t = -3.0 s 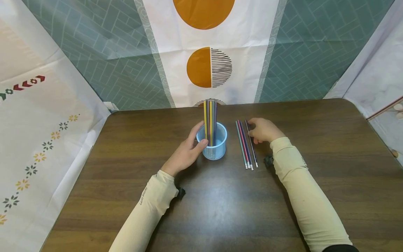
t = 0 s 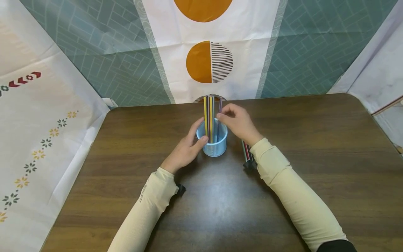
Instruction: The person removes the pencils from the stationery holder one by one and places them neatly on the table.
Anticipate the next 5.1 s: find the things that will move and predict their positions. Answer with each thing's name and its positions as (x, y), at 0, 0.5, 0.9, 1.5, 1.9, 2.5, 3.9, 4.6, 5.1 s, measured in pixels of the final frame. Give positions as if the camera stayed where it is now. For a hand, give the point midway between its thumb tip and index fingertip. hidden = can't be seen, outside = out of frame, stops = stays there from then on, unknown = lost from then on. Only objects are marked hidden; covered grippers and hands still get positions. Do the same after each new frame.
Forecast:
silver striped pencil: (219, 122) (225, 118) (227, 116) (236, 110) (243, 106) (258, 100) (255, 137) (255, 139) (256, 141)
right hand: (217, 116) (223, 113) (226, 110) (237, 103) (245, 97) (260, 93) (250, 121) stops

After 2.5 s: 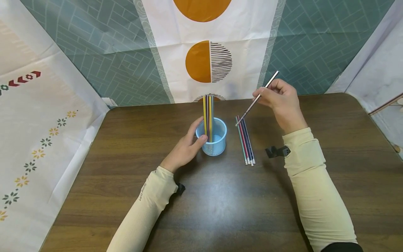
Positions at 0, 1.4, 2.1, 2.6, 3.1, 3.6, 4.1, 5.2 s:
silver striped pencil: (257, 99) (254, 136) (254, 138) (255, 140) (255, 139) (253, 139) stops
right hand: (259, 92) (249, 120) (249, 122) (250, 122) (250, 123) (250, 123) (247, 122) (244, 116)

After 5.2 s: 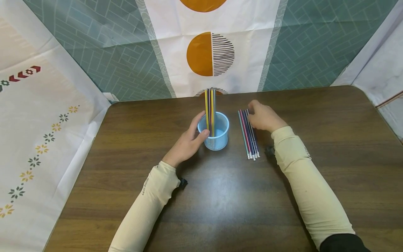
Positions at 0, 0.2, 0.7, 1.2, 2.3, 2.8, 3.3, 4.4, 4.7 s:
teal pencil: (215, 114) (215, 114) (215, 114) (214, 114) (220, 113) (227, 108) (236, 104) (251, 95) (255, 94)
right hand: (247, 111) (244, 104) (220, 105) (213, 111) (218, 114) (223, 109) (231, 104) (249, 84) (256, 80)

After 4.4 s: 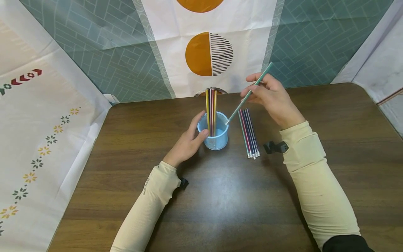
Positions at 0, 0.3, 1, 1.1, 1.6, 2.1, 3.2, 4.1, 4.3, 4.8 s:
teal pencil: (249, 94) (253, 93) (260, 115) (261, 117) (260, 124) (258, 129) stops
right hand: (247, 83) (254, 79) (259, 97) (260, 100) (256, 110) (254, 114) (251, 115) (246, 107) (236, 107) (217, 107)

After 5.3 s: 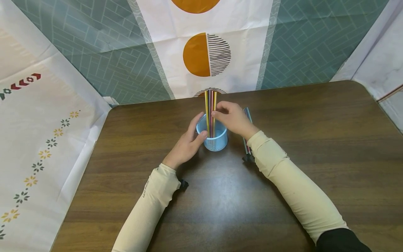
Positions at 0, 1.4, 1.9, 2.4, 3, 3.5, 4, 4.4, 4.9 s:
yellow pencil: (215, 115) (223, 107) (222, 104) (242, 87) (258, 98) (261, 112) (260, 125) stops
right hand: (211, 113) (222, 101) (219, 99) (240, 82) (257, 83) (257, 97) (256, 112) (256, 118) (254, 117)

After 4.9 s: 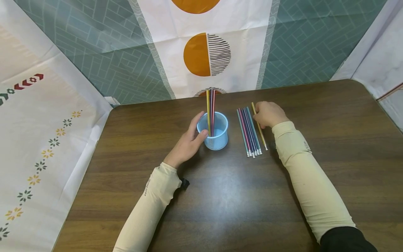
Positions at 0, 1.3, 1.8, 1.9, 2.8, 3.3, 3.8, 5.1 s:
red striped pencil: (213, 113) (213, 113) (213, 113) (213, 113) (213, 113) (213, 113) (213, 113) (221, 109)
right hand: (255, 116) (253, 115) (254, 116) (253, 116) (253, 115) (234, 103) (212, 108) (220, 104)

